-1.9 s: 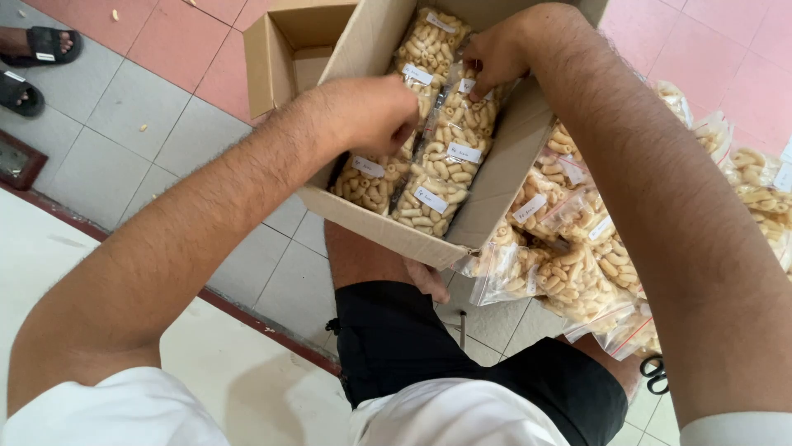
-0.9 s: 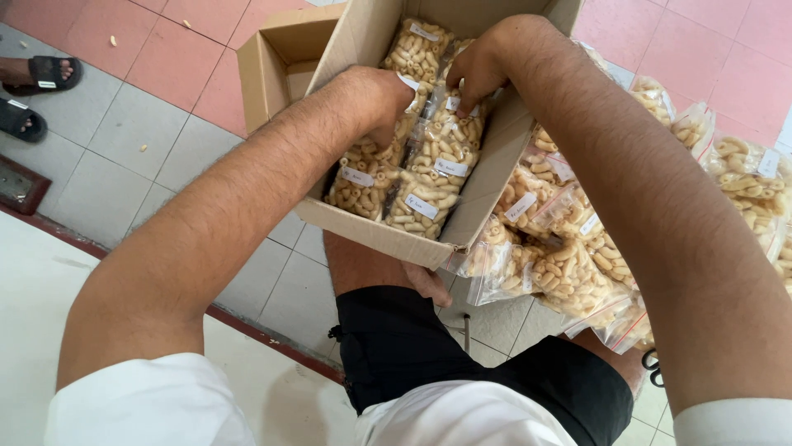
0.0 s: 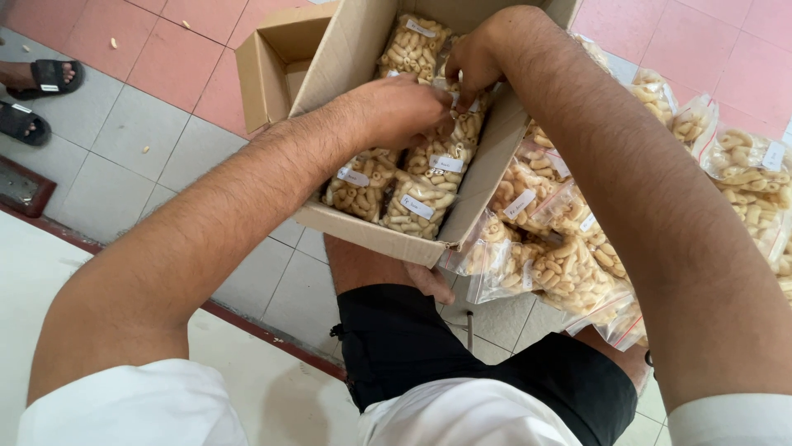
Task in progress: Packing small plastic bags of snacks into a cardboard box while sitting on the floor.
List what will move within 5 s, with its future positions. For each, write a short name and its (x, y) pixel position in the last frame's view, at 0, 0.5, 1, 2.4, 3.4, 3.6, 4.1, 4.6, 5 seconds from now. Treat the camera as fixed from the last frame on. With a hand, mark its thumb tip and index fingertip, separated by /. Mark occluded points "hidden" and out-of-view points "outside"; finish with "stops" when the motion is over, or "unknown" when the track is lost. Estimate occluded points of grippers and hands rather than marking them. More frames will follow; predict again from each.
small labelled zip bag of snacks: (575, 218) (575, 218) (575, 218) (599, 204) (685, 250) (688, 255) (682, 268) (690, 289) (686, 294)
left hand: (415, 139)/(440, 134) (398, 152)/(390, 122) (427, 110)/(424, 95) (553, 245)/(546, 178) (743, 320)/(757, 287) (751, 323)/(757, 297) (709, 315)/(714, 300) (729, 350)/(722, 334) (733, 356)/(683, 292)
right hand: (466, 117)/(458, 83) (464, 120)/(458, 82) (523, 113)/(498, 90) (637, 250)/(682, 222) (730, 316)/(762, 278) (749, 323)/(758, 295) (771, 352)/(757, 336) (769, 370)/(758, 355) outside

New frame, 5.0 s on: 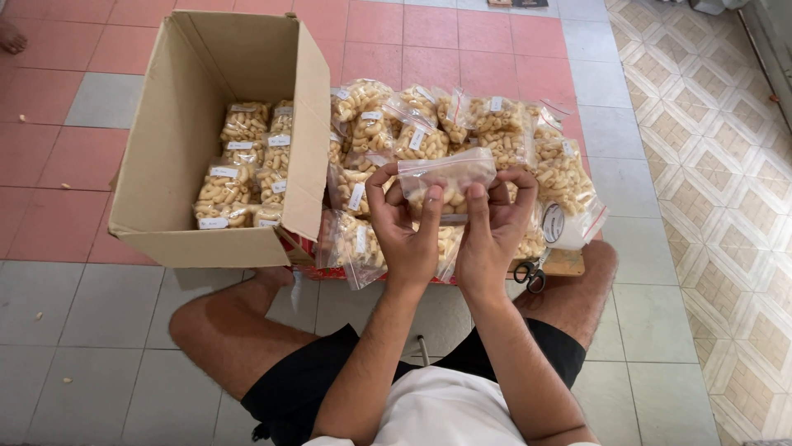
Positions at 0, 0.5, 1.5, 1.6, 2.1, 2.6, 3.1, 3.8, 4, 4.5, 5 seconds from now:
large open cardboard box: (225, 141) (225, 141) (225, 141) (225, 141) (225, 141) (225, 141) (225, 141) (199, 156) (206, 149) (201, 144) (196, 143)
small labelled zip bag of snacks: (445, 185) (438, 187) (437, 188) (437, 188) (439, 200) (471, 195) (436, 201) (204, 111) (173, 103) (206, 144) (215, 135)
left hand: (441, 189)/(402, 166) (427, 180)/(380, 152) (429, 180)/(415, 171) (430, 180)/(419, 177) (431, 180)/(421, 181) (466, 223)/(442, 169) (435, 225)/(423, 181) (161, 204)/(152, 204) (150, 210)/(169, 219) stops
right hand: (474, 184)/(500, 177) (436, 213)/(455, 175) (427, 210)/(455, 178) (427, 208)/(457, 178) (426, 224)/(459, 186) (481, 198)/(498, 169) (433, 222)/(455, 168) (244, 115)/(221, 59) (195, 103)/(166, 67) (224, 137)/(212, 112) (222, 136)/(219, 121)

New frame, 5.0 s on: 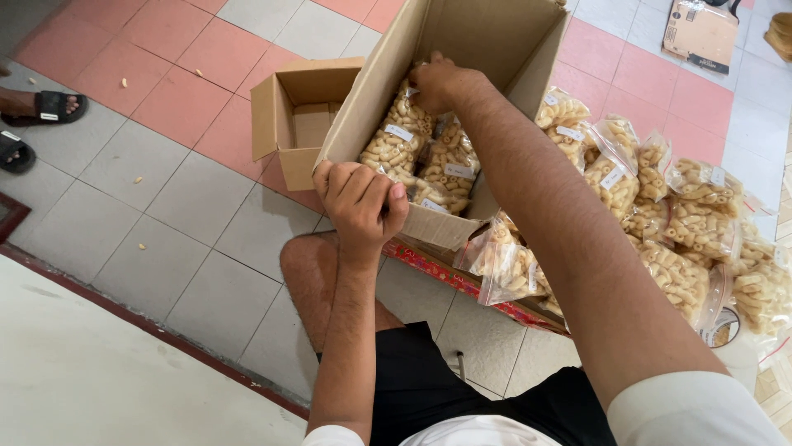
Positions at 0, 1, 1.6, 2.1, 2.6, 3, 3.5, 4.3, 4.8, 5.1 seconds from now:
large open cardboard box: (439, 118) (458, 120) (470, 114) (467, 111) (463, 114) (463, 124) stops
small labelled zip bag of snacks: (415, 102) (428, 115) stops
small labelled zip bag of snacks: (705, 183) (705, 183) (705, 183) (705, 183) (753, 185) (701, 231) (701, 269) (702, 261) (702, 262) (714, 270)
left hand: (397, 178)/(392, 194) (413, 193)/(396, 202) (397, 185)/(390, 201) (391, 184)/(386, 206) (395, 186)/(388, 203) (564, 230)/(557, 221) (774, 281)/(772, 268) (768, 284)/(748, 271) (757, 285)/(733, 288) (771, 291)/(744, 295)
right hand: (417, 104)/(415, 86) (521, 225)/(506, 192) (730, 222)/(734, 202) (752, 211)/(782, 162) (752, 215)/outside (705, 271)/outside (772, 303)/(777, 277) (788, 287)/(765, 283) (749, 287)/(752, 292) outside

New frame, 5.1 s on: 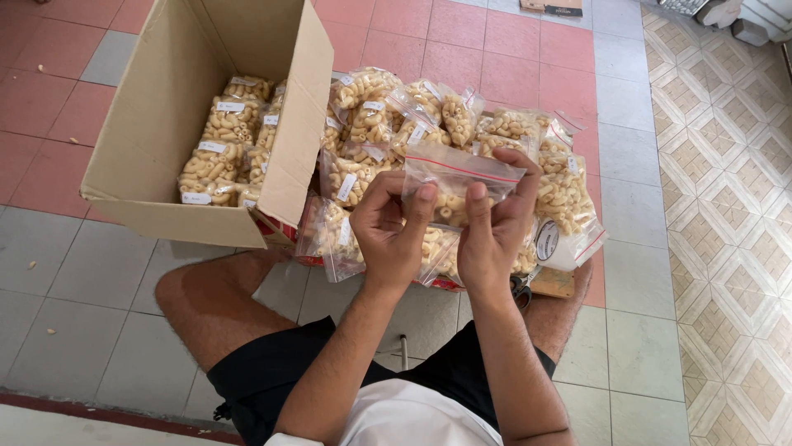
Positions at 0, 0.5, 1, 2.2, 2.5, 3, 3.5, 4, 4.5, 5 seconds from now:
small labelled zip bag of snacks: (459, 185) (451, 186) (451, 191) (454, 182) (457, 180) (457, 197) (437, 232) (413, 233) (306, 227) (219, 35)
left hand: (435, 186)/(431, 197) (429, 181)/(425, 197) (435, 186)/(431, 198) (438, 196)/(433, 185) (435, 195)/(415, 154) (427, 193)/(393, 153) (421, 233)/(398, 178) (389, 276)/(373, 209) (290, 246)/(252, 198) (182, 180)/(183, 178)
right hand: (483, 188)/(501, 159) (433, 235)/(449, 205) (434, 228)/(456, 201) (474, 199)/(529, 153) (480, 190)/(524, 146) (401, 272)/(452, 183) (416, 249)/(448, 213) (405, 270)/(435, 192) (322, 245)/(307, 197) (210, 39)/(230, 14)

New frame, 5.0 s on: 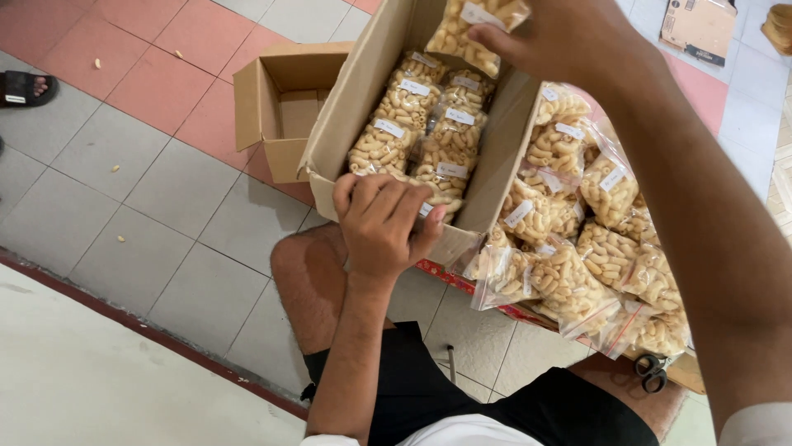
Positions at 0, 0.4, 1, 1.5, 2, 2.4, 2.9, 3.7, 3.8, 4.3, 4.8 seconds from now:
large open cardboard box: (427, 114) (434, 113) (432, 116) (433, 114) (431, 114) (431, 115) (453, 116) (479, 127) (480, 124) (483, 131) (492, 133)
small labelled zip bag of snacks: (476, 27) (460, 50) (467, 86) (467, 86) (473, 88) (472, 87) (472, 100) stops
left hand: (445, 197)/(431, 188) (438, 203)/(425, 202) (434, 200)/(422, 200) (434, 201)/(422, 200) (434, 199)/(421, 200) (433, 202)/(421, 200) (442, 207)/(425, 206) (443, 210)/(427, 214) stops
right hand: (469, 30)/(492, 5) (461, 68)/(470, 34) (467, 90)/(479, 68) (473, 90)/(486, 70) (499, 76)/(491, 72) (501, 84)/(489, 78) (481, 91)/(483, 70) (743, 322)/(746, 304) outside outside (741, 265)/(750, 245)

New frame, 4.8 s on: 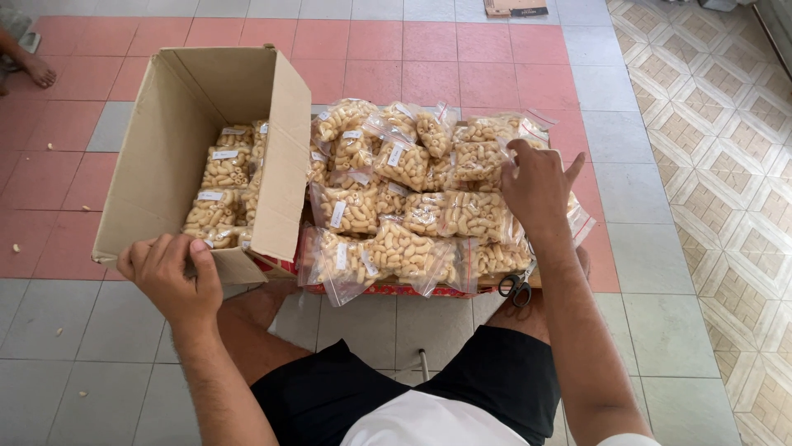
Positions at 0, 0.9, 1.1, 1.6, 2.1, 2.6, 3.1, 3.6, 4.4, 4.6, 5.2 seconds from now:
large open cardboard box: (210, 167) (179, 177) stops
small labelled zip bag of snacks: (480, 161) (411, 201) (395, 179) (414, 186) (415, 201) (410, 203) (418, 208) (414, 203) (420, 216) (406, 221) (387, 231)
left hand: (197, 242)/(203, 247) (426, 229)/(398, 174) (402, 223)/(384, 181) (402, 223)/(389, 191) (390, 216)/(388, 201) (386, 213)/(387, 207) (396, 216)/(394, 214) (392, 222)/(378, 197) (395, 224)/(391, 216) (383, 225)/(359, 207) (355, 225)/(323, 218)
right hand: (508, 166)/(511, 147) (454, 190)/(444, 163) (419, 214)/(442, 161) (420, 230)/(425, 190) (433, 213)/(429, 196) (415, 215)/(417, 205) (431, 207)/(423, 207) (400, 249)/(420, 210) (443, 210)/(432, 220) (433, 214)/(453, 206) (416, 255)/(410, 230)

